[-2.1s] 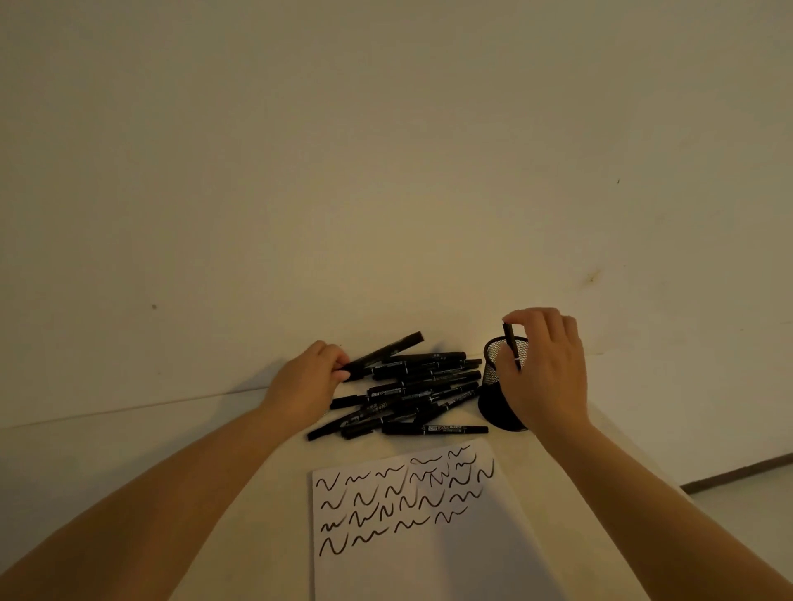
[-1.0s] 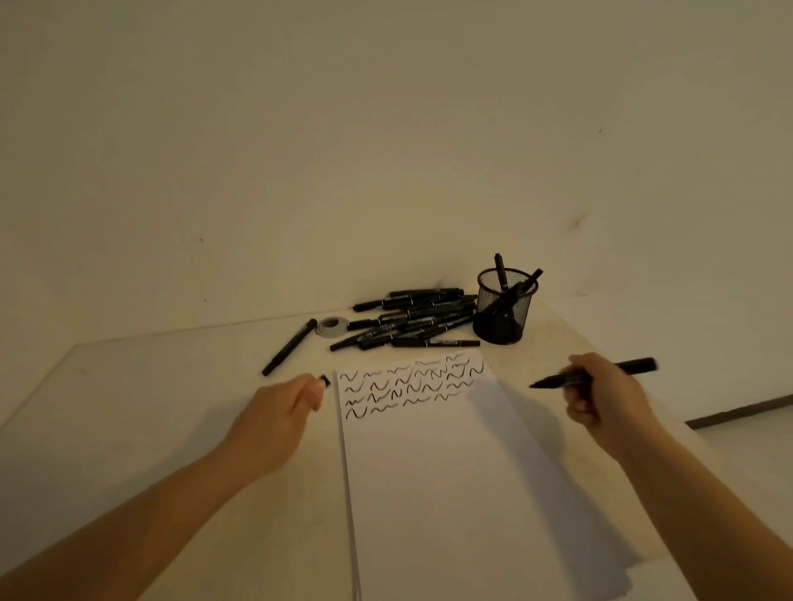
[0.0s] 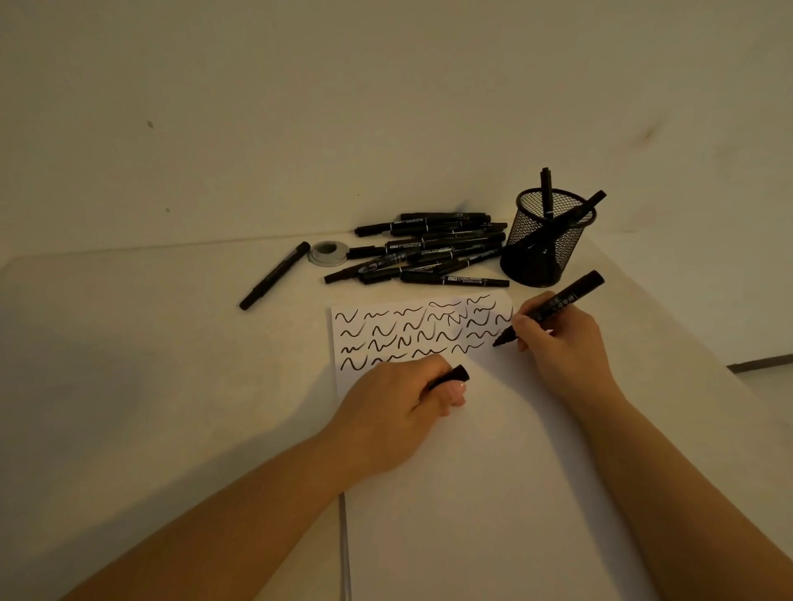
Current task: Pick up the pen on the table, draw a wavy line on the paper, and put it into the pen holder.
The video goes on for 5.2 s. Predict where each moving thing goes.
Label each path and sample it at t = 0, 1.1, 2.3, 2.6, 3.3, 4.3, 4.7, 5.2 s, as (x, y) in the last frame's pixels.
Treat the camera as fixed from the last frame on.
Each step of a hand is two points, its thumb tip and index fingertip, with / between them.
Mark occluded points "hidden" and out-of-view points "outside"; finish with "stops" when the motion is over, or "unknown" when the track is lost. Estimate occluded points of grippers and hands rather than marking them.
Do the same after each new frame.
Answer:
black marker pen: (549, 309) (539, 315) (512, 357) (516, 362) (511, 367) (528, 172) (562, 170) (536, 213)
left hand: (460, 376)/(464, 390) (458, 375)/(462, 388) (455, 377)/(451, 399) (451, 383)/(447, 409) (451, 384)/(454, 416) (402, 221)/(415, 254) (343, 262)/(342, 241) (340, 262)/(336, 258)
right hand: (514, 311)/(511, 316) (524, 298)/(514, 313) (482, 327)/(472, 366) (480, 339)/(473, 374) (475, 353)/(472, 377) (506, 185)/(509, 155) (562, 152)/(576, 150) (530, 194)/(545, 187)

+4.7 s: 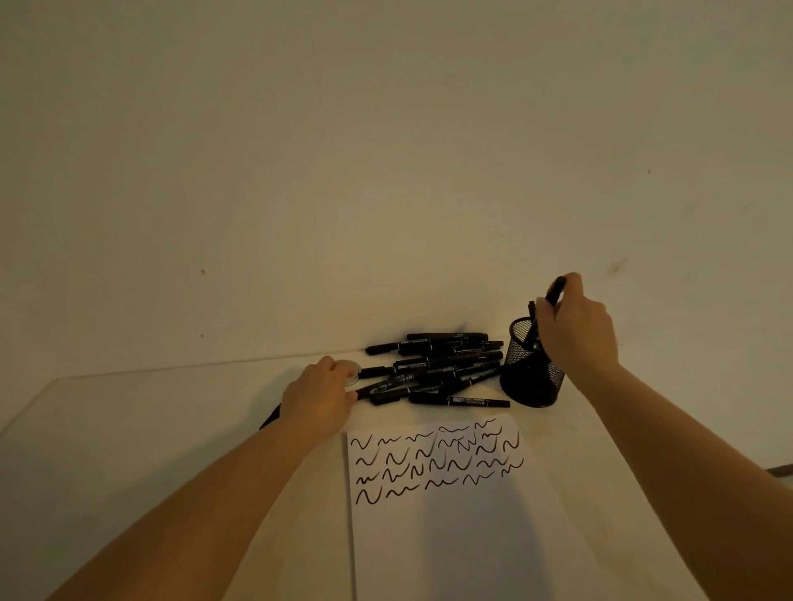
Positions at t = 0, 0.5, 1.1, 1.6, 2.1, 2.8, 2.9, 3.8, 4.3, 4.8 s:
black marker pen: (545, 310) (528, 342) (535, 355) stops
black marker pen: (387, 384) (380, 382) (484, 466) (471, 570) (410, 493) (429, 497) (424, 495) (381, 517) stops
left hand: (355, 384)/(354, 362) (353, 382)/(348, 378) (423, 470)/(417, 463) (418, 577)/outside (369, 574)/(378, 550) (366, 570)/(367, 566) (361, 546)/(364, 566) (352, 535)/(350, 561) (342, 529)/(336, 572) (338, 524)/(330, 572)
right hand: (544, 296)/(555, 293) (520, 325)/(533, 318) (439, 422)/(429, 456) (424, 523)/(447, 559) (386, 471)/(383, 481) (404, 471)/(413, 479) (399, 473)/(403, 472) (384, 482)/(385, 499) (375, 498)/(382, 508) (371, 507)/(375, 507)

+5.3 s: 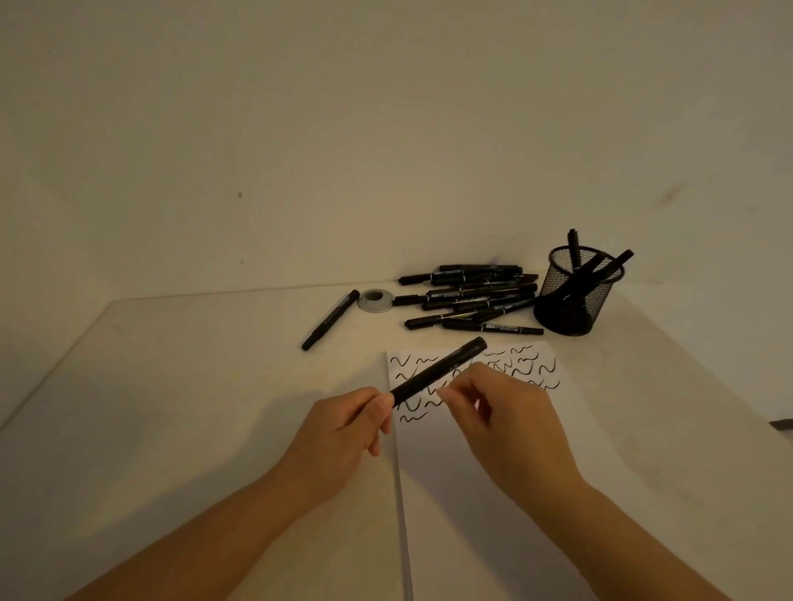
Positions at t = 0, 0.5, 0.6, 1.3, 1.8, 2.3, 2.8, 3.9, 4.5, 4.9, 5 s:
black marker pen: (434, 373) (565, 248) (616, 207) (592, 243) (582, 255) hidden hidden hidden hidden hidden hidden
slim black twin-tip marker: (436, 297) (436, 297) (436, 297) (436, 297) (499, 277) (485, 235) (531, 270) (619, 352) (491, 383) (504, 379) (527, 373)
left hand: (391, 392)/(394, 434) (512, 323)/(493, 326) (492, 303)/(478, 305) (473, 289)/(470, 280) (476, 291)/(471, 283) (476, 233)/(473, 229) (487, 237)/(497, 231) (378, 358)/(377, 400) (398, 383)/(408, 398) stops
right hand: (434, 384)/(444, 395) (560, 260)/(556, 239) (602, 212)/(602, 197) (584, 234)/(589, 225) (575, 238)/(580, 235) (579, 251)/(580, 239) (464, 300)/(473, 319) (562, 330)/(554, 347) (456, 385)/(456, 393) (471, 380)/(470, 389) (488, 371)/(487, 375)

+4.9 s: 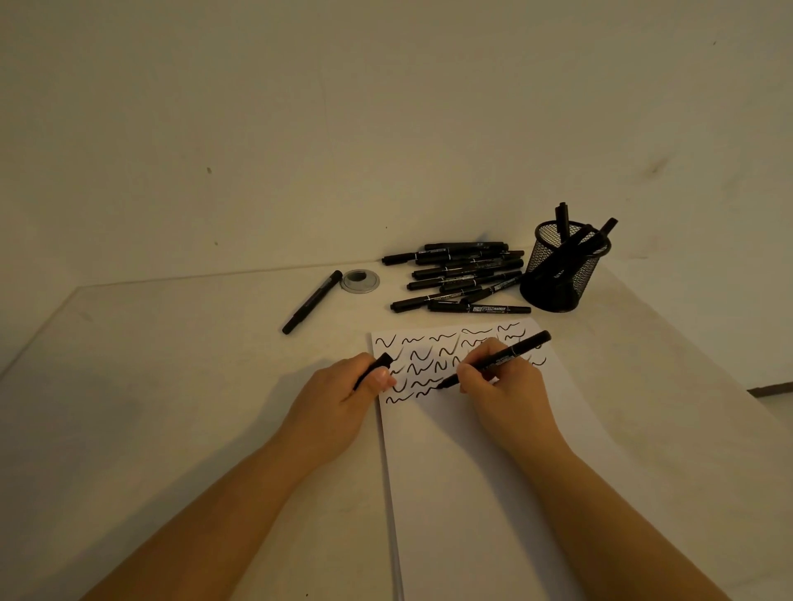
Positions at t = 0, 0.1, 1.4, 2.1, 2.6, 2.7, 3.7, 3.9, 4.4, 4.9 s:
slim black twin-tip marker: (493, 361) (516, 354) (461, 376) (428, 354) (509, 257) (548, 217) (561, 239) (564, 236) (586, 248) (586, 248)
black marker pen: (312, 302) (312, 302) (312, 302) (312, 302) (318, 296) (312, 298) (301, 291) (327, 275) (465, 285) (510, 368)
left hand: (383, 364)/(394, 380) (382, 366)/(396, 381) (414, 382)/(420, 395) (404, 364)/(400, 402) (339, 322)/(327, 309) (312, 327)/(295, 307) (283, 287)/(280, 286) (307, 272)/(303, 274) (438, 300)/(446, 316) (488, 393)/(467, 382)
right hand: (459, 362)/(458, 371) (476, 352)/(475, 356) (438, 381)/(443, 379) (426, 368)/(431, 371) (492, 262)/(487, 246) (535, 219)/(527, 209) (556, 224)/(560, 233) (557, 226)/(568, 214) (489, 277)/(473, 289) (490, 345)/(485, 378)

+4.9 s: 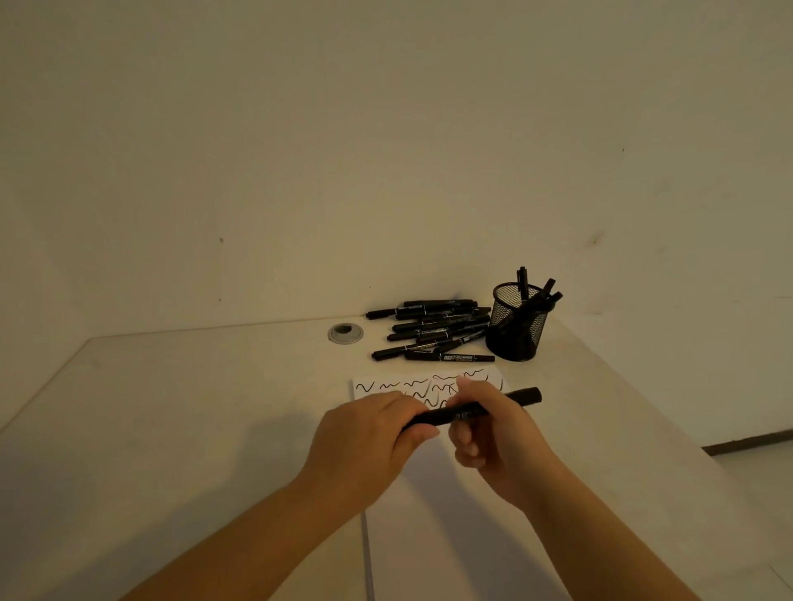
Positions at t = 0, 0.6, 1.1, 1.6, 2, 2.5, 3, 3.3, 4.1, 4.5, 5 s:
black marker pen: (473, 409) (471, 428) (494, 366) (467, 396) (455, 401) (458, 392) (442, 408) (431, 419) (438, 416) (441, 409) (426, 391)
left hand: (441, 421)/(429, 416) (431, 448)/(419, 493) (383, 432)/(379, 473) (391, 440)/(402, 459) (389, 438)/(402, 461) (395, 447)/(398, 464) (398, 446)/(401, 456) (399, 444)/(403, 440) (409, 439)/(403, 460) (410, 439)/(407, 464) (412, 398)/(394, 431)
right hand: (447, 384)/(442, 411) (452, 405)/(468, 429) (475, 350)/(461, 367) (446, 394)/(446, 398) (435, 402)/(438, 407) (447, 390)/(443, 392) (441, 407)/(430, 415) (431, 414)/(439, 428) (438, 409)/(443, 436) (435, 407)/(437, 435) (439, 412)/(435, 395)

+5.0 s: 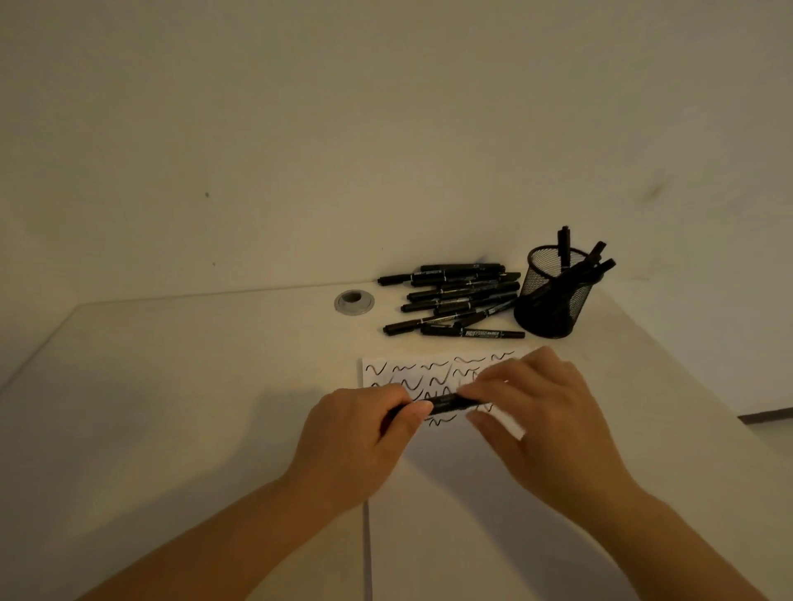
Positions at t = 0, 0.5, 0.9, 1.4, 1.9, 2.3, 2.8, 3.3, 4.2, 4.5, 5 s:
black marker pen: (449, 403) (587, 238) (591, 234) (572, 256) hidden hidden hidden hidden hidden hidden hidden
black marker pen: (451, 278) (451, 278) (451, 278) (451, 278) (457, 283) (430, 272) (476, 216) (527, 360) (541, 497) (698, 423) (535, 383)
left hand: (430, 400)/(407, 436) (455, 291)/(449, 328) (416, 265)/(426, 263) (439, 273)/(451, 260) (446, 286)/(438, 275) (443, 278)/(435, 276) (453, 243)/(453, 236) (479, 367)/(475, 352) (462, 491)/(443, 545) (357, 435)/(349, 488) (458, 455)/(455, 465)
right hand: (462, 414)/(457, 390) (577, 248)/(574, 232) (583, 232)/(594, 217) (562, 252)/(568, 221) (550, 262)/(546, 248) (537, 267)/(546, 240) (535, 277)/(526, 267) (511, 331)/(500, 356) (482, 467)/(485, 503) (621, 384)/(619, 415) (502, 370)/(497, 382)

